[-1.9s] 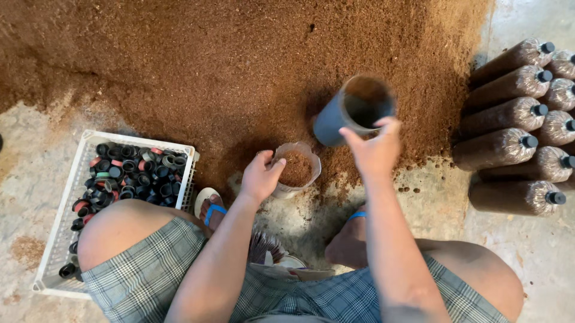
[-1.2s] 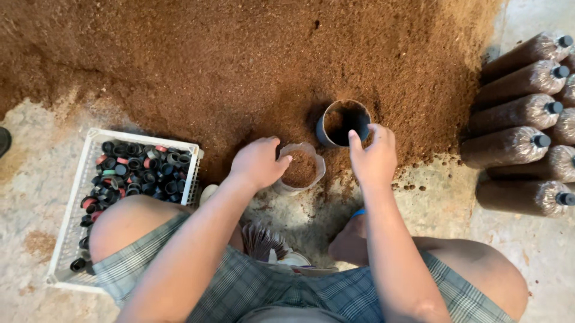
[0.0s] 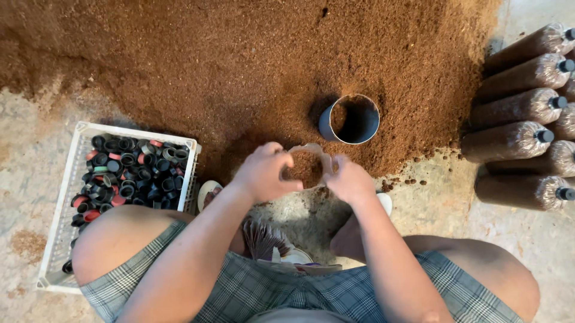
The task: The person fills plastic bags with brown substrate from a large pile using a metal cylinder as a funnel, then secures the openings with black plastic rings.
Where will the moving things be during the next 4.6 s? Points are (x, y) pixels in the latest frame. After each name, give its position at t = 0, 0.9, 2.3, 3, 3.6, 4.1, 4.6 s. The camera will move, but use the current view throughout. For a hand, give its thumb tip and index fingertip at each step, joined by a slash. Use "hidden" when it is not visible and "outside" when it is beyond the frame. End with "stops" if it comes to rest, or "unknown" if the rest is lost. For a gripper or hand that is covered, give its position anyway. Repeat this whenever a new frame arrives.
clear plastic bag of brown substrate: (305, 168) (306, 170) (308, 153) (295, 169) (294, 161) (296, 170) (298, 169)
left hand: (306, 184)/(291, 169) (298, 167)/(295, 170) (308, 142)/(302, 141) (293, 160)/(288, 159) (294, 156)/(288, 157) (293, 153)/(291, 159) (281, 139)/(277, 140)
right hand: (323, 175)/(332, 166) (312, 185)/(324, 146) (312, 143)/(309, 140) (298, 162)/(296, 158) (294, 155)/(294, 152) (294, 168)/(294, 163) (315, 150)/(316, 150)

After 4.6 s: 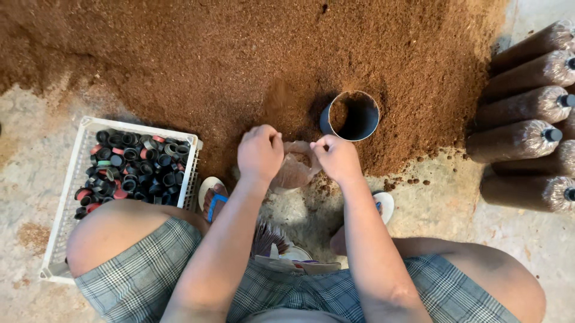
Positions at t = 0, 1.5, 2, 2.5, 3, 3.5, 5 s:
gray metal cylinder scoop: (351, 116) (351, 116) (352, 114) (384, 108) (321, 218) (327, 179) (342, 140)
left hand: (278, 137)/(274, 137) (311, 145)/(304, 123) (336, 141)/(335, 109) (378, 128)/(364, 89) (340, 199)/(314, 195) (336, 182)/(317, 173) (287, 159)/(295, 153)
right hand: (312, 147)/(313, 148) (328, 176)/(334, 166) (337, 136)/(375, 98) (355, 135)/(410, 97) (317, 218)/(334, 198) (321, 172)/(346, 164) (330, 153)/(353, 104)

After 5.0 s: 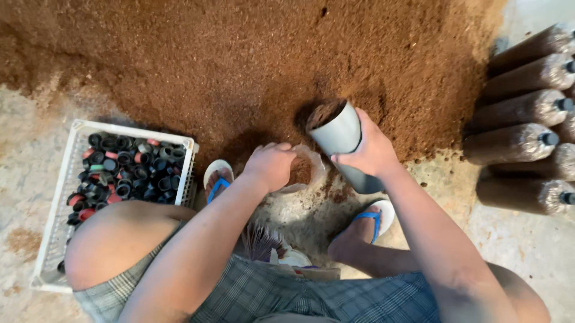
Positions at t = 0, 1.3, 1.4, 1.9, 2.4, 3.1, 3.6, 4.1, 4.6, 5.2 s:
gray metal cylinder scoop: (344, 145) (357, 149) (355, 147) (348, 144) (360, 136) (331, 207) (346, 174) (354, 152) (347, 146) (373, 154)
clear plastic bag of brown substrate: (299, 170) (284, 175) (283, 175) (279, 179) (286, 177) (296, 170) (296, 170) (296, 170) (295, 173) (294, 178)
left hand: (288, 164)/(296, 157) (278, 150)/(290, 133) (277, 148)/(288, 132) (278, 151)/(287, 137) (291, 146)/(296, 144) (356, 188)/(331, 186) (345, 175)/(331, 174) (368, 167)/(347, 162) (337, 159)/(336, 161) (285, 176)/(289, 153)
right hand: (332, 159)/(356, 109) (351, 184)/(308, 144) (350, 185)/(305, 146) (344, 185)/(298, 153) (353, 174)/(310, 134) (332, 199)/(349, 178) (330, 171)/(361, 166) (337, 151)/(374, 141) (331, 159)/(368, 115) (359, 190)/(331, 147)

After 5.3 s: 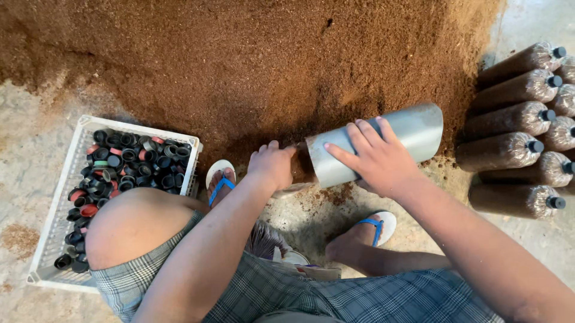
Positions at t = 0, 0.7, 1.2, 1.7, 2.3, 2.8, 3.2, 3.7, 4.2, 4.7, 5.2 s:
gray metal cylinder scoop: (375, 145) (365, 138) (343, 115) stops
clear plastic bag of brown substrate: (297, 175) (298, 177) (304, 170) (304, 170) (304, 181) (303, 174) (301, 178) (302, 180) (305, 173) (318, 174) (306, 178)
left hand: (288, 171)/(291, 150) (302, 159)/(301, 147) (326, 139)/(316, 112) (320, 141)/(311, 120) (290, 177)/(284, 179) (281, 172)/(274, 178) (281, 171)/(272, 182) (289, 175)/(271, 176) (291, 160)/(279, 173) (296, 174)/(282, 184) (288, 199)/(292, 183)
right hand: (362, 182)/(331, 145) (361, 167)/(331, 133) (338, 143)/(370, 101) (339, 145)/(370, 104) (325, 185)/(320, 196) (317, 178)/(316, 192) (324, 184)/(318, 189) (323, 189)/(325, 199) (302, 187)/(305, 205) (335, 183)/(331, 195) (329, 185)/(333, 190)

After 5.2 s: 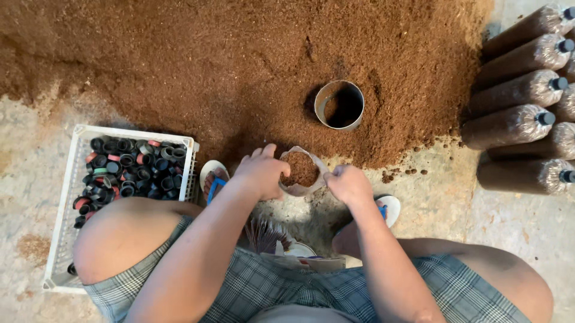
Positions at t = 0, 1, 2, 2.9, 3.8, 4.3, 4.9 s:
clear plastic bag of brown substrate: (301, 171) (299, 172) (303, 167) (308, 164) (301, 160) (294, 164) (297, 166)
left hand: (284, 194)/(287, 177) (282, 170)/(273, 181) (290, 173)/(278, 179) (307, 179)/(305, 178) (289, 157)/(288, 159) (288, 158)/(287, 161) (300, 164)/(300, 147)
right hand: (326, 176)/(331, 180) (313, 185)/(314, 197) (326, 166)/(328, 173) (322, 167)/(318, 141) (312, 172)/(317, 133) (300, 155)/(299, 157) (302, 159)/(303, 158)

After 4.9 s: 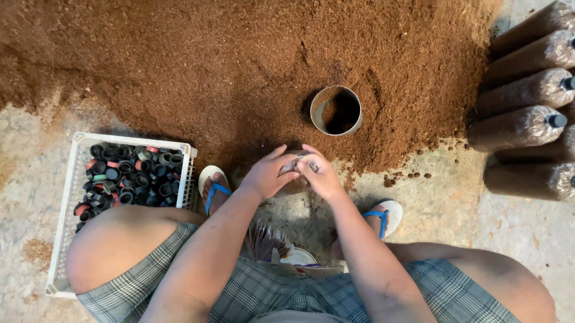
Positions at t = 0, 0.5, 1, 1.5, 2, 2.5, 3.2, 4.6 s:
clear plastic bag of brown substrate: (294, 172) (298, 171) (300, 163) (294, 175) (301, 163) (293, 176) (290, 176) (296, 179)
left hand: (296, 171)/(297, 153) (297, 163)/(298, 164) (299, 152)/(297, 151) (291, 172)/(291, 162) (301, 150)/(299, 153) (290, 170)/(292, 158) (279, 144)/(280, 148) (290, 187)/(285, 172)
right hand: (299, 165)/(301, 164) (300, 161)/(299, 165) (304, 150)/(304, 157) (298, 172)/(300, 156) (306, 149)/(303, 154) (297, 169)/(297, 158) (308, 157)/(306, 160) (297, 167)/(300, 143)

